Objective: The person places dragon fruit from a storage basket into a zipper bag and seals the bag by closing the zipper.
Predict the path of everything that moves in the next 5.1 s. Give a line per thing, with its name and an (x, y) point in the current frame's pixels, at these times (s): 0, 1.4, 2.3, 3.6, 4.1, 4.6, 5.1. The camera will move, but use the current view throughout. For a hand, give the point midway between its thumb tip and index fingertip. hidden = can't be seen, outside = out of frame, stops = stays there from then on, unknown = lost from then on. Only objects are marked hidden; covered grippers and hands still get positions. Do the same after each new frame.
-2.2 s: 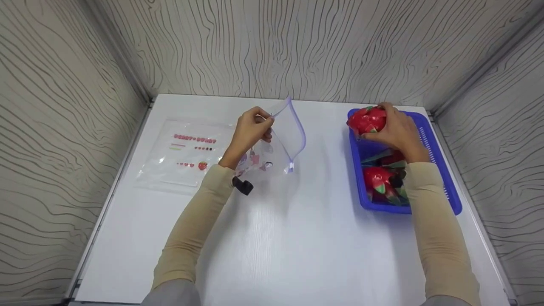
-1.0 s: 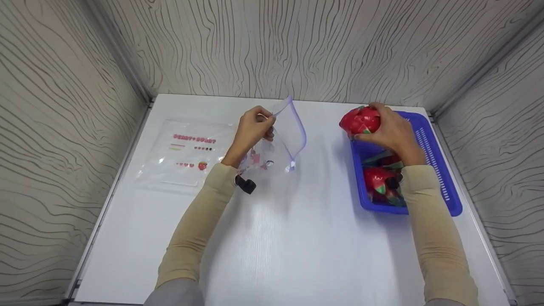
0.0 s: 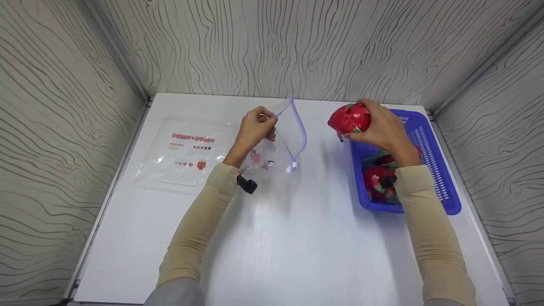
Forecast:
red dragon fruit with green leaves: (350, 120) (333, 119) (322, 121) (305, 127) (304, 131) (301, 135) (299, 139)
left hand: (283, 126) (284, 127) (285, 129) (290, 131) (294, 133) stops
right hand: (358, 126) (341, 125) (328, 127) (312, 133) (308, 138) (307, 143) (304, 149)

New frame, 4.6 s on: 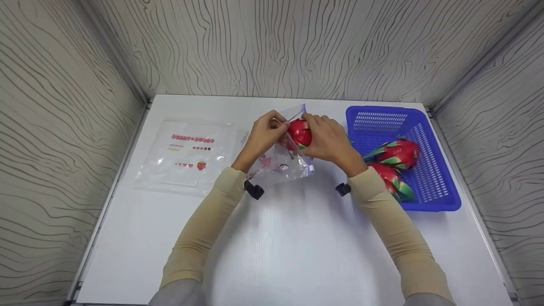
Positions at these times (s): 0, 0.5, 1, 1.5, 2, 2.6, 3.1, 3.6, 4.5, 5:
clear zipper bag with purple zipper: (274, 155) (273, 154) (271, 154) (269, 155) (267, 156) (266, 156) (265, 156) (266, 156) (263, 157) (261, 157)
red dragon fruit with green leaves: (300, 133) (298, 138) (296, 143) (292, 149) (286, 155) (280, 158) (278, 159) (278, 159) (264, 154) (254, 148)
right hand: (306, 141) (303, 147) (304, 149) (299, 156) (299, 157) (300, 160) (309, 159) (320, 163) (305, 162) (294, 158)

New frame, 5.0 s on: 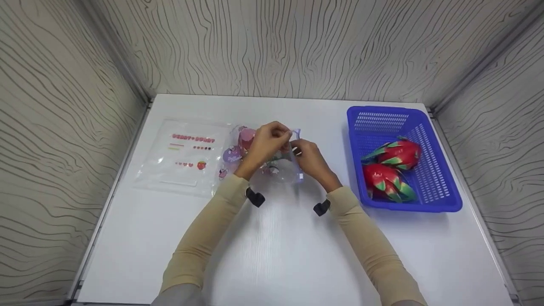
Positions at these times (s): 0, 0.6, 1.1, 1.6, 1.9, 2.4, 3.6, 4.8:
right hand: (294, 158) (292, 154) (296, 156) (303, 156) (312, 151) (330, 143) (374, 137) (399, 142)

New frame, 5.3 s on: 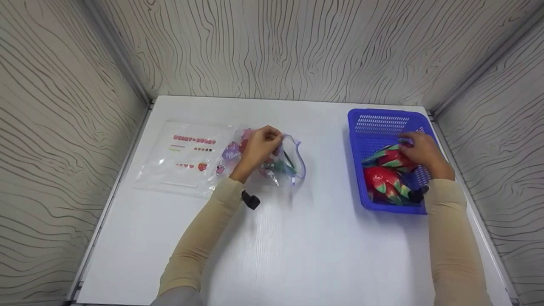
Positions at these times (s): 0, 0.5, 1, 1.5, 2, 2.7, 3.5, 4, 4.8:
right hand: (405, 150) (408, 162) (408, 162) (407, 161) (407, 161) (406, 161) (404, 161) (402, 158) (407, 156)

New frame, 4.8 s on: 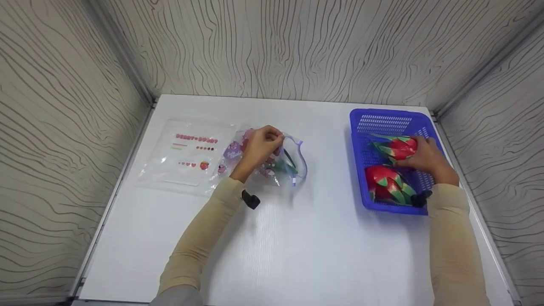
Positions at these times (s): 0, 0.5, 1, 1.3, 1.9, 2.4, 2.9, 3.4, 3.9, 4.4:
red dragon fruit with green leaves: (403, 149) (404, 145) (403, 142) (403, 141) (400, 137) (398, 136) (392, 134) (385, 135) (377, 135) (370, 138)
right hand: (409, 157) (410, 153) (408, 149) (407, 148) (403, 144) (401, 142) (395, 140) (388, 141) (380, 141) (374, 144)

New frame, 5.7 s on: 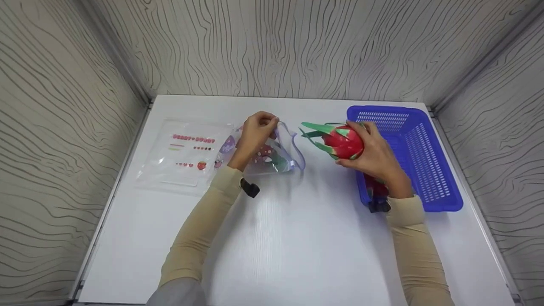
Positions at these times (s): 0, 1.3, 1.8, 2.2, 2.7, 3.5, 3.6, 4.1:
red dragon fruit with green leaves: (343, 142) (321, 153) (312, 154) (306, 152) (302, 149) (295, 149) stops
right hand: (347, 150) (325, 161) (317, 161) (311, 160) (306, 157) (302, 155) stops

